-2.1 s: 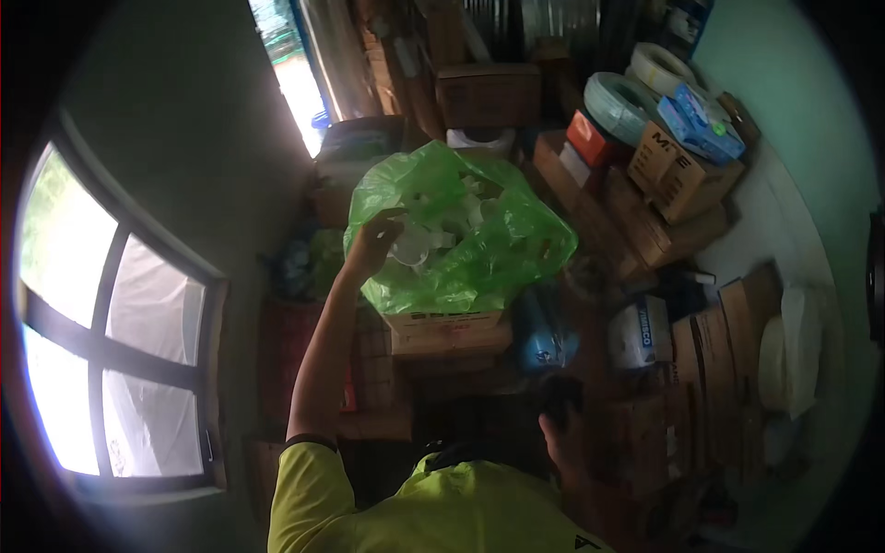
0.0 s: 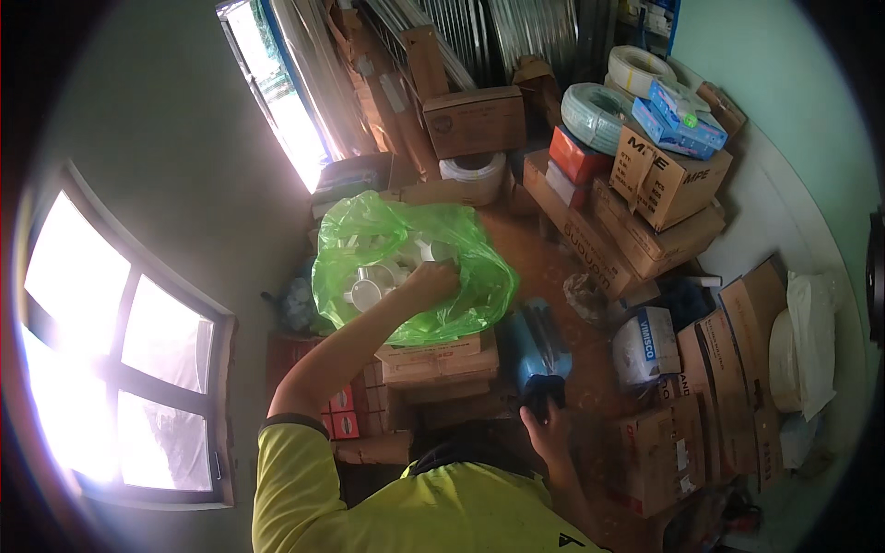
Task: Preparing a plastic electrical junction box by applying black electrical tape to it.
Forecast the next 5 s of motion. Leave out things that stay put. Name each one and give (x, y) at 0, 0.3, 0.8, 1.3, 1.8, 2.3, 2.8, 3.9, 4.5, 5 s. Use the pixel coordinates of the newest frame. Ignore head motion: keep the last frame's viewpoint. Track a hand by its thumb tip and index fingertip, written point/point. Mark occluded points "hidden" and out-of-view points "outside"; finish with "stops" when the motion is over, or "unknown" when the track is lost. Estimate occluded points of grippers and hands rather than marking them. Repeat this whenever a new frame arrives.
white four-way plastic junction box: hidden hidden (361, 237) (343, 378) (283, 463) (280, 474) (281, 470) (280, 472) (281, 485) (275, 480)
black cloth: (542, 394) (542, 395) (527, 396) (458, 409) (364, 445) (288, 484) (299, 486) (299, 479) (306, 482) (310, 472)
left hand: (444, 288)/(444, 282) (439, 253)/(443, 233) (345, 248)/(343, 227) (298, 385)/(344, 358) (270, 446)/(281, 445) (265, 463)/(281, 463) (264, 465)/(288, 453) (264, 473)/(283, 455) (264, 487)/(281, 460) (261, 484)/(274, 457)
right hand: (522, 409)/(535, 395) (524, 411)/(533, 403) (511, 412)/(519, 401) (451, 421)/(455, 409) (363, 472)/(373, 440) (292, 510)/(287, 478) (291, 515)/(281, 485) (301, 495)/(298, 473) (301, 480)/(301, 465) (319, 484)/(314, 458)

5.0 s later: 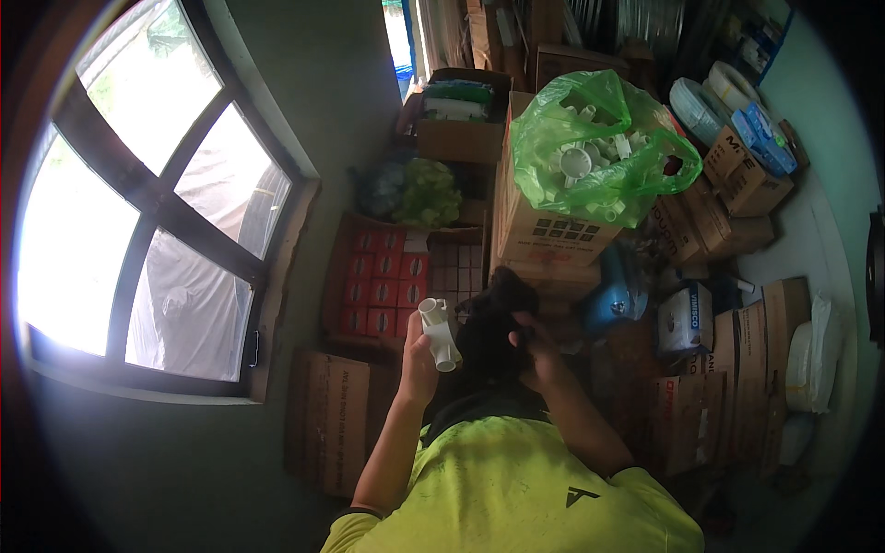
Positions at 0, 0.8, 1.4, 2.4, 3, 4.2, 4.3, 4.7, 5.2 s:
white four-way plastic junction box: (440, 335) (450, 344) (423, 338) (452, 370) (450, 372) (435, 331) (435, 331) (442, 331) (450, 339)
black cloth: (494, 325) (476, 347) (514, 316) (466, 325) (469, 325) (519, 340) (526, 338) (535, 322) (514, 344)
left hand: (426, 337)/(435, 307) (451, 343)/(460, 308) (391, 317)/(442, 301) (436, 342)/(469, 355) (428, 336)/(466, 353) (404, 320)/(430, 334) (403, 321)/(429, 333) (409, 320)/(435, 331) (416, 325)/(449, 334)
right hand: (512, 338)/(500, 308) (462, 380)/(455, 350) (521, 335)/(522, 341) (461, 354)/(462, 325) (473, 343)/(470, 324) (529, 337)/(532, 322) (541, 338)/(541, 322) (576, 303)/(562, 308) (501, 329)/(500, 310)

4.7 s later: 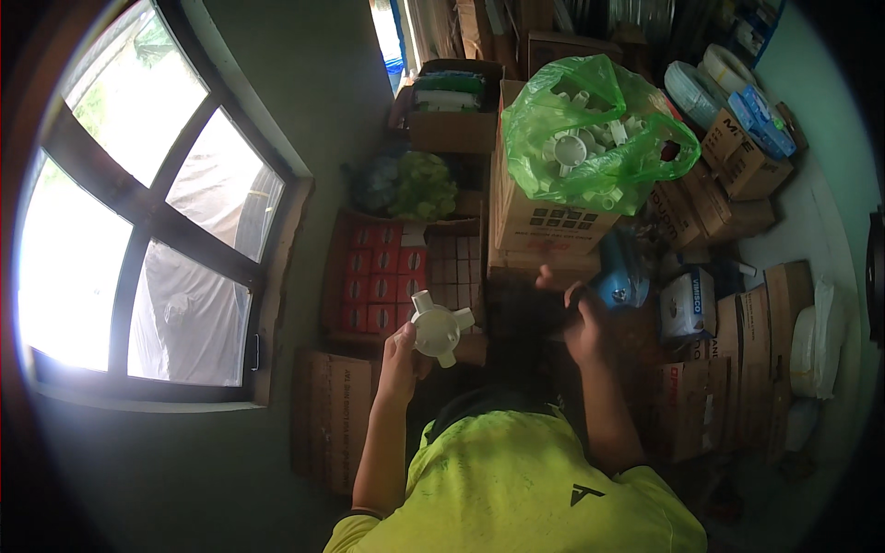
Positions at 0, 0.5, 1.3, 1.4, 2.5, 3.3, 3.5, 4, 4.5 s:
white four-way plastic junction box: (437, 330) (446, 338) (458, 353) (456, 346) (455, 344) (432, 336) (445, 339) (453, 346) (453, 350)
black cloth: (531, 318) (511, 341) (512, 362) (508, 360) (495, 360) (528, 337) (507, 344) (472, 350) (502, 346)
left hand: (403, 321)/(431, 331) (410, 326)/(444, 333) (436, 340)/(454, 346) (438, 337)/(454, 343) (454, 339)/(458, 326) (390, 316)/(431, 310) (405, 317)/(443, 313) (438, 329)/(451, 323) (423, 322)/(458, 326)
right hand: (573, 297)/(559, 302) (496, 326)/(495, 307) (497, 347)/(495, 339) (496, 341)/(495, 333) (494, 329)/(489, 341) (542, 301)/(520, 305) (507, 326)/(498, 305) (467, 350)/(463, 337) (505, 313)/(501, 304)

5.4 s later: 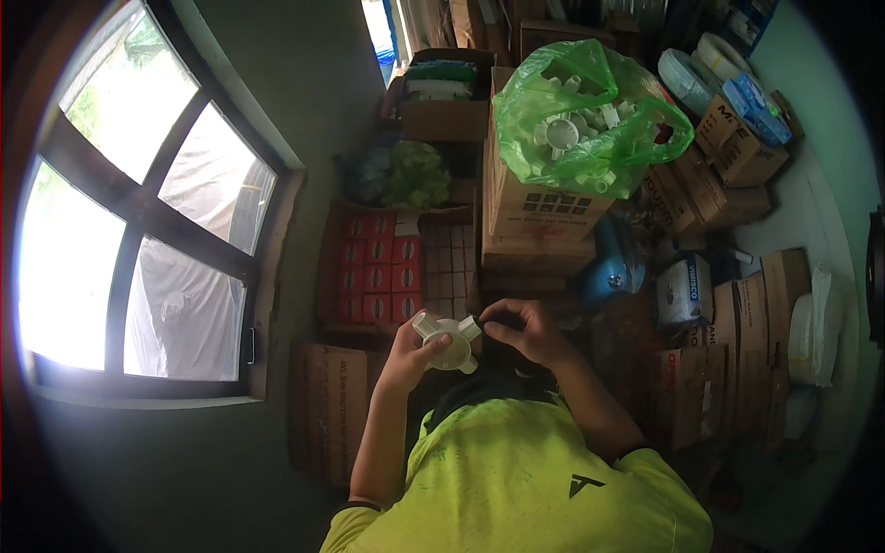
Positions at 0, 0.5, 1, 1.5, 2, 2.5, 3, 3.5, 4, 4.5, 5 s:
white four-way plastic junction box: (449, 343) (451, 345) (450, 345) (448, 343) (450, 352) (436, 344) (452, 322) (448, 329) (454, 338) (453, 352) (444, 357)
black cloth: (502, 344) (502, 349) (504, 351) (503, 349) (499, 366) (522, 346) (465, 340) (481, 341) (491, 333) (488, 340) (485, 354)
left hand: (448, 337)/(446, 325) (459, 339)/(454, 331) (463, 337)/(458, 333) (459, 332)/(457, 331) (460, 356)/(451, 338) (441, 337)/(436, 331) (421, 315)/(450, 305) (455, 354)/(442, 315) (446, 351)/(447, 319) (445, 348)/(442, 327) (448, 357)/(445, 340)
right hand: (492, 326)/(484, 317) (489, 336)/(486, 323) (492, 332)/(489, 321) (495, 336)/(491, 319) (481, 351)/(475, 358) (521, 315)/(504, 331) (467, 347)/(463, 322) (483, 324)/(475, 320) (482, 332)/(474, 318) (475, 342)/(473, 324) (487, 362)/(475, 344)

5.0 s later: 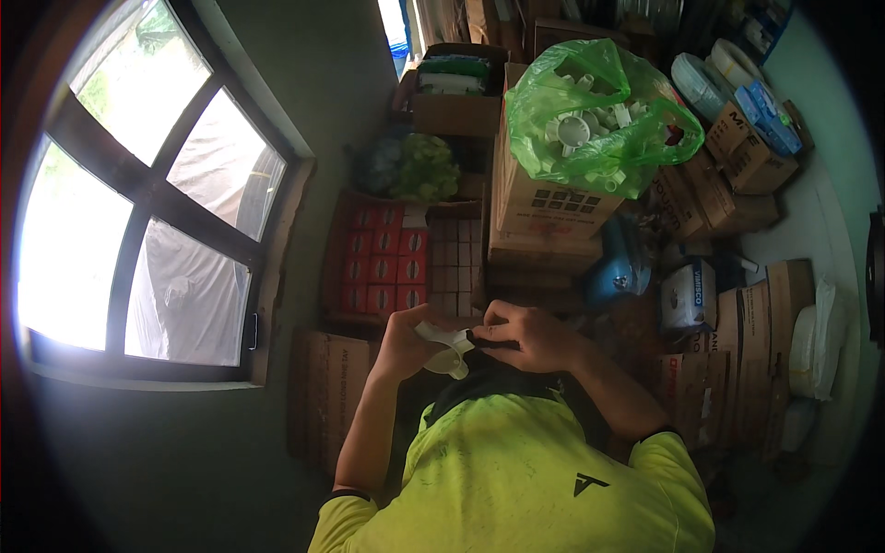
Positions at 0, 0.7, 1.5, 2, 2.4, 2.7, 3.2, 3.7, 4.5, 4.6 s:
white four-way plastic junction box: (447, 348) (446, 356) (447, 360) (453, 366) (448, 351) (452, 355) (460, 339) (442, 322) (451, 325) (454, 321)
black cloth: (488, 347) (499, 348) (511, 354) (512, 361) (501, 351) (499, 353) (504, 340) (491, 325) (514, 312) (499, 304)
left hand: (451, 348)/(449, 331) (458, 351)/(453, 335) (463, 335)/(457, 336) (471, 339)/(462, 333) (460, 327)/(446, 325) (462, 328)/(448, 325) (460, 320)/(443, 306) (438, 324)/(428, 308) (438, 327)/(447, 310) (439, 322)/(450, 302)
right hand: (490, 355)/(479, 337) (489, 349)/(483, 333) (504, 341)/(498, 329) (500, 343)/(504, 344) (495, 316)/(499, 324) (496, 346)/(494, 327) (513, 317)/(495, 315) (508, 312)/(500, 295) (519, 300)/(520, 275) (499, 319)/(507, 286)

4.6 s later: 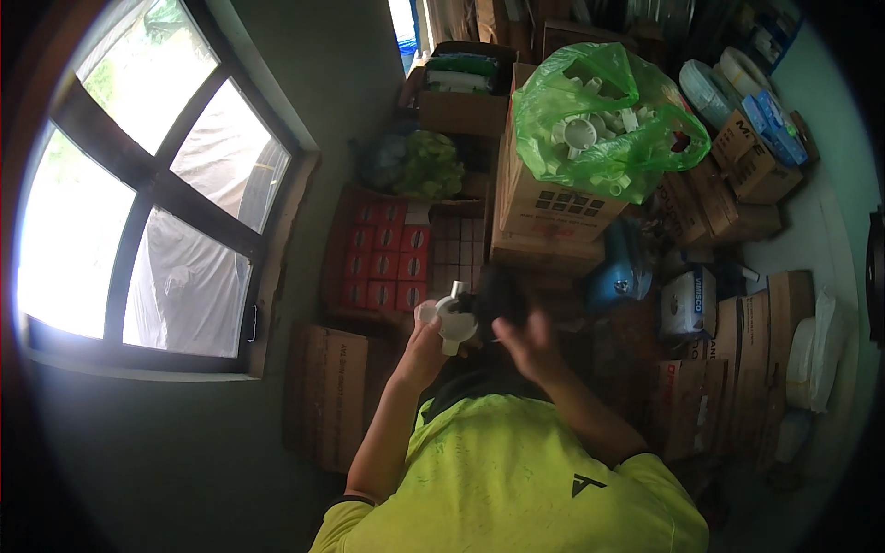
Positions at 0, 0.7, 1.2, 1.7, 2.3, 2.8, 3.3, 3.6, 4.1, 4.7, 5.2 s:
white four-way plastic junction box: (454, 319) (464, 313) (485, 292) (553, 255) (537, 268) (399, 322) (335, 368) stops
black cloth: (499, 304) (465, 344) (504, 311) (558, 271) (544, 304) (496, 302) (488, 311) (498, 309) (606, 300) (627, 281) (625, 282)
left hand: (439, 320)/(450, 301) (437, 308)/(460, 299) (496, 318)/(483, 289) (524, 258)/(529, 257) (516, 282)/(519, 282) (381, 321)/(392, 328) (338, 385)/(345, 385) (365, 367)/(368, 369) (557, 174)/(547, 169) (575, 154)/(558, 158) (575, 137)/(568, 141)
right hand: (499, 320)/(508, 287) (458, 356)/(462, 333) (497, 328)/(502, 311) (554, 279)/(559, 264) (541, 326)/(533, 303) (494, 295)/(499, 297) (485, 305)/(496, 307) (507, 286)/(515, 281) (618, 286)/(622, 277) (635, 280)/(636, 266) (633, 273)/(633, 268)

